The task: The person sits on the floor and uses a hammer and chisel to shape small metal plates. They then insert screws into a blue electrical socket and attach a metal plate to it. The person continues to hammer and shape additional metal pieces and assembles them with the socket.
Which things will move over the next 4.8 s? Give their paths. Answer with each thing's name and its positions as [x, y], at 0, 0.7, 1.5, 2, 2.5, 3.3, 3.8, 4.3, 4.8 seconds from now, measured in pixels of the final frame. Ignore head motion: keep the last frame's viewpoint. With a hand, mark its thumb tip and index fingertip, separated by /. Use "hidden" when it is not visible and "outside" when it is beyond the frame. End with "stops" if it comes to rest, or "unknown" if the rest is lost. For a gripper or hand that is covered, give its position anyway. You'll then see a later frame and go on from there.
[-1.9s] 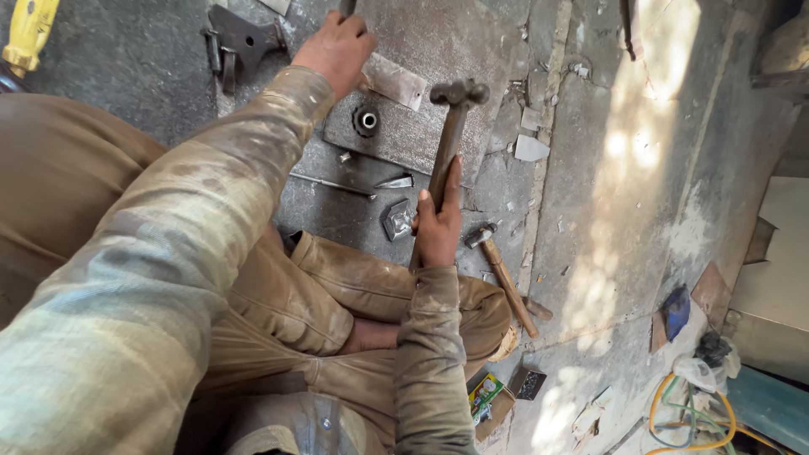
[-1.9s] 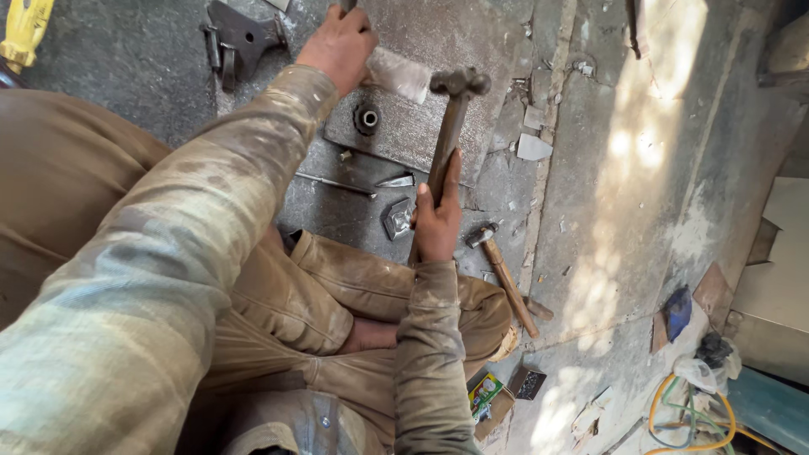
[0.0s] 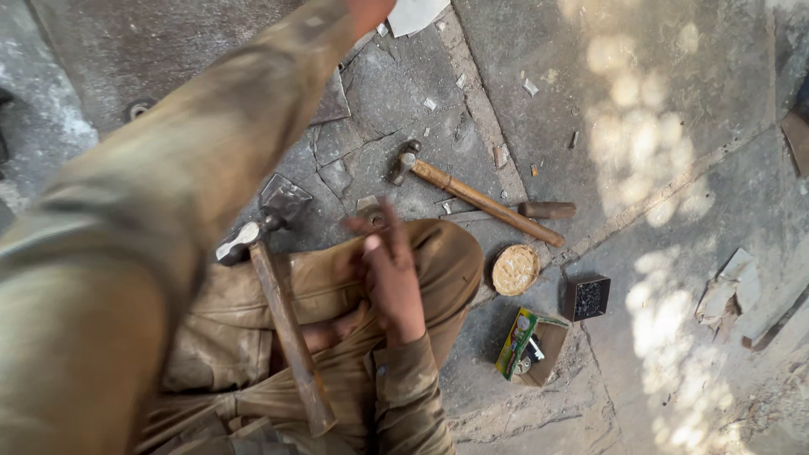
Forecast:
large ball-peen hammer with dark wooden handle: [283, 316] [283, 316] [283, 316] [283, 316] [283, 316] [292, 307] [171, 224] [189, 213] [304, 250]
long thin steel punch: hidden [182, 198] [97, 144] [50, 70] [62, 75] [143, 97] [150, 85] [141, 92] outside
small notched metal plate: [372, 219] [338, 251] [281, 148] [200, 95] [185, 91] hidden hidden hidden hidden
right hand: [369, 238]/[379, 201] [342, 269]/[339, 250] [277, 137]/[284, 124] [216, 105]/[225, 98] [201, 103]/[214, 94] [289, 306]/[316, 264] [228, 270]/[245, 162] [282, 251]/[255, 201] [251, 238]/[257, 233]

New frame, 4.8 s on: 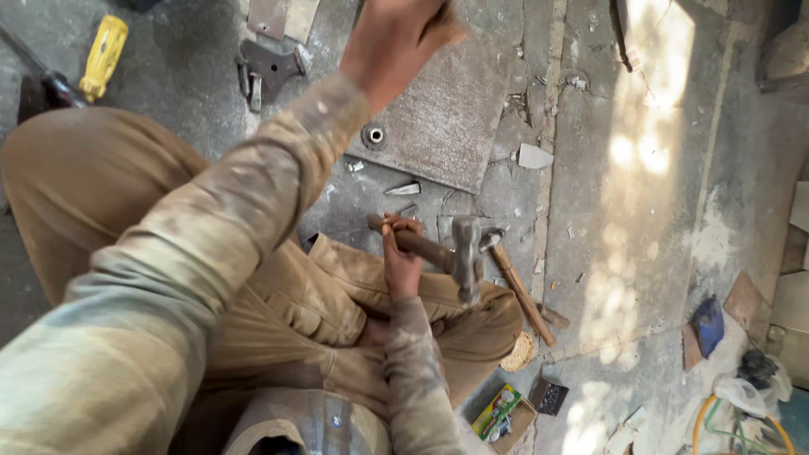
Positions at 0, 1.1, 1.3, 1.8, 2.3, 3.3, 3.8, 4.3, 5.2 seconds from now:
large ball-peen hammer with dark wooden handle: [430, 250] [598, 251] [411, 118] [415, 151] [368, 292] [368, 292] [368, 292] [368, 292] [521, 228]
long thin steel punch: [436, 19] [348, 55] [348, 55] [352, 53] [365, 23] [353, 57] [377, 72] [379, 78] [427, 129]
small notched metal plate: hidden [373, 86] hidden hidden hidden [368, 122] [365, 126] [364, 129] hidden
left hand: [452, 40]/[433, 33] [366, 96]/[338, 73] [366, 94]/[338, 75] [367, 94]/[340, 76] [372, 55]/[355, 53] [369, 77]/[363, 74] [391, 53]/[384, 46] [398, 66]/[390, 57] [429, 142]/[435, 134]
right hand: [386, 227]/[395, 225] [467, 168]/[463, 149] [402, 155]/[431, 113] [401, 186]/[427, 150] [393, 220]/[401, 204] [381, 136]/[385, 137] [380, 136]/[384, 136] [377, 139]/[383, 139] [491, 273]/[491, 265]

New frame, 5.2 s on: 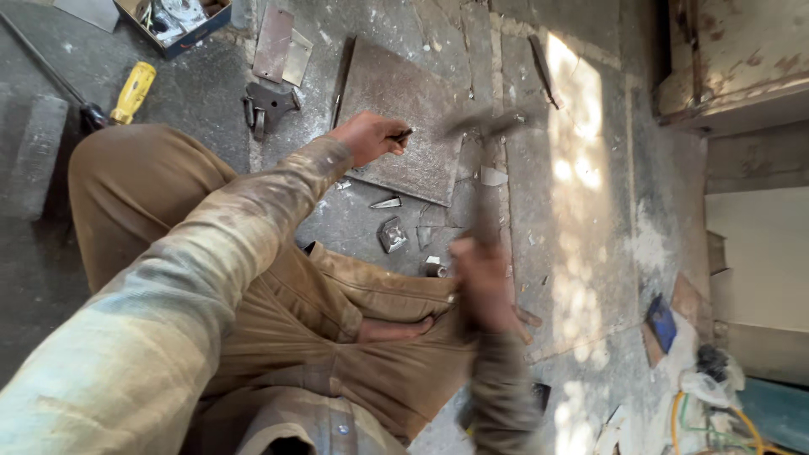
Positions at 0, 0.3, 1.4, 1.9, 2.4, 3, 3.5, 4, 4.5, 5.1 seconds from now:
large ball-peen hammer with dark wooden handle: [485, 209] [541, 220] [405, 240] [407, 231] [403, 167] [389, 132] [388, 136] [380, 292] [384, 298] [379, 305]
long thin steel punch: [397, 135] [400, 130] [387, 43] [362, 46] [328, 78] [324, 76] [324, 68] [252, 98] [259, 130] [267, 168]
small notched metal plate: hidden hidden hidden [356, 93] [338, 117] stops
left hand: [400, 145]/[404, 139] [403, 142]/[401, 142] [400, 61]/[387, 59] [379, 66]/[363, 64] [344, 111]/[322, 100] [333, 106]/[320, 97] [340, 106]/[323, 100] [302, 120]/[296, 110] [265, 41]/[261, 30] [174, 16]/outside
right hand: [466, 252]/[465, 246] [470, 218]/[499, 183] [364, 230]/[371, 228] [366, 226]/[374, 224] [392, 202]/[418, 172] [383, 172]/[406, 137] [382, 175]/[402, 142] [381, 297]/[382, 270] [395, 305]/[392, 296] [416, 288]/[405, 296]

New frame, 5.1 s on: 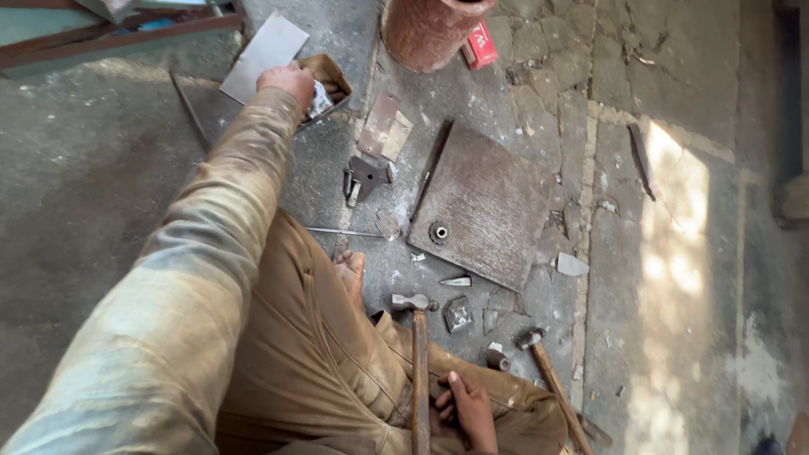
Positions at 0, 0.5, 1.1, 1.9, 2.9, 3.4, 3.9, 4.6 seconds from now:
dark blue socket body: hidden hidden [431, 323] [413, 373] [421, 282] [412, 271] [415, 281] [431, 344]
silver metal plate with corner holes: [396, 136] [396, 136] [396, 136] [396, 136] [396, 136] [381, 143] [468, 192] [530, 368]
dull grey metal plate with corner holes: hidden hidden hidden hidden hidden hidden [450, 198] [514, 285]
clear plastic wrapper: hidden hidden [439, 301] [498, 340] [450, 332] stops
left hand: [294, 108]/[297, 81] [298, 107]/[278, 78] [415, 316]/[432, 315] [422, 372]/[428, 354] [425, 289]/[431, 278] [420, 270]/[408, 276] [424, 284]/[411, 286] [445, 354]/[450, 325]
right hand: [452, 375]/[440, 381] [448, 369]/[436, 373] [470, 374]/[445, 344] [524, 389]/[548, 373] [450, 227]/[451, 206] [367, 167]/[390, 129] [469, 207]/[482, 196] [513, 354]/[523, 340]

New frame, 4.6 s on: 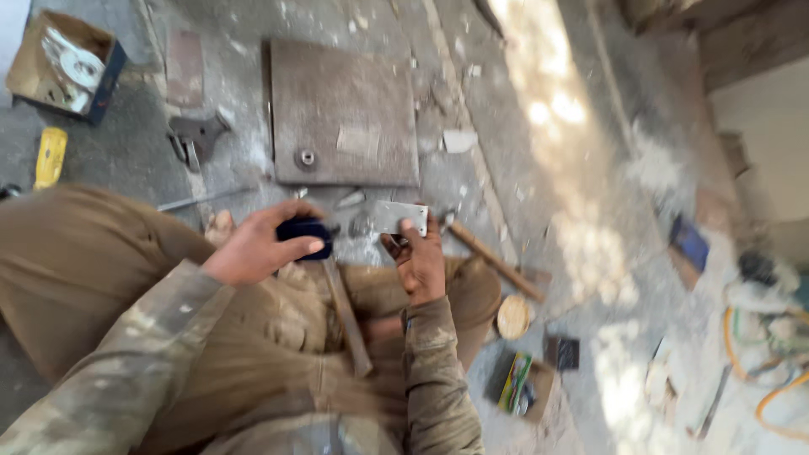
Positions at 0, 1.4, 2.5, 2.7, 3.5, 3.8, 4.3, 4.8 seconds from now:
dark blue socket body: [303, 239] [322, 251] [322, 254] [321, 254] [321, 254] [322, 255] [322, 252] [319, 262]
silver metal plate with corner holes: [401, 219] [368, 253] [367, 253] stops
left hand: [318, 241]/[318, 214] [328, 250]/[337, 235] [326, 250]/[335, 237] [326, 250]/[335, 237] [325, 251]/[333, 236] [328, 251]/[334, 236] [327, 250]/[332, 232] [327, 261]/[331, 241]
right hand: [407, 218]/[415, 202] [365, 256]/[356, 252] [364, 256]/[354, 253] [364, 257]/[353, 253] [362, 257]/[352, 254] [346, 270]/[348, 254] [352, 272]/[354, 250] [342, 275]/[346, 253]

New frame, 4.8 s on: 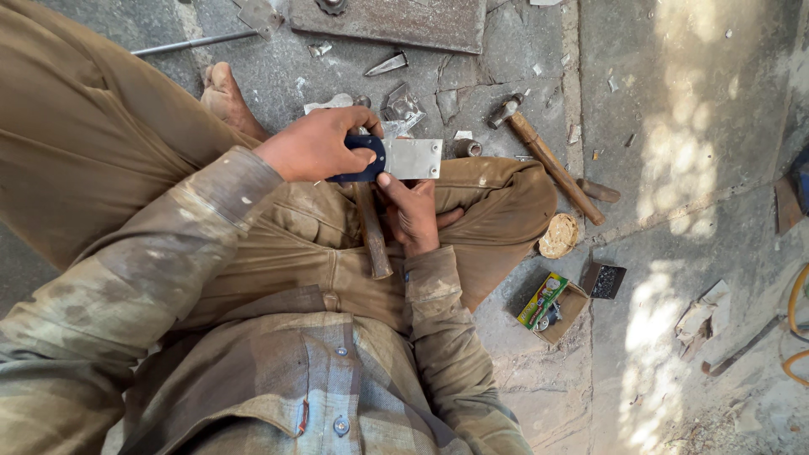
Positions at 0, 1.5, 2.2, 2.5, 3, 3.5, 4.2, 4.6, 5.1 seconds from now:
small thin screw: hidden hidden hidden [585, 235] [588, 239] [534, 219] [386, 164] [382, 163] [379, 160]
left hand: [369, 158]/[376, 133] [367, 158]/[369, 150] [369, 157]/[369, 153] [369, 158]/[369, 154] [373, 160]/[372, 152] [377, 162]/[383, 143] [373, 160]/[376, 146] stops
right hand: [384, 177]/[392, 151] [588, 239]/[583, 242] [598, 243]/[595, 252] [585, 238]/[589, 237] [592, 238]/[596, 233] [644, 255]/[645, 246] [398, 170]/[401, 163] [393, 171]/[394, 162] [394, 170]/[391, 160]

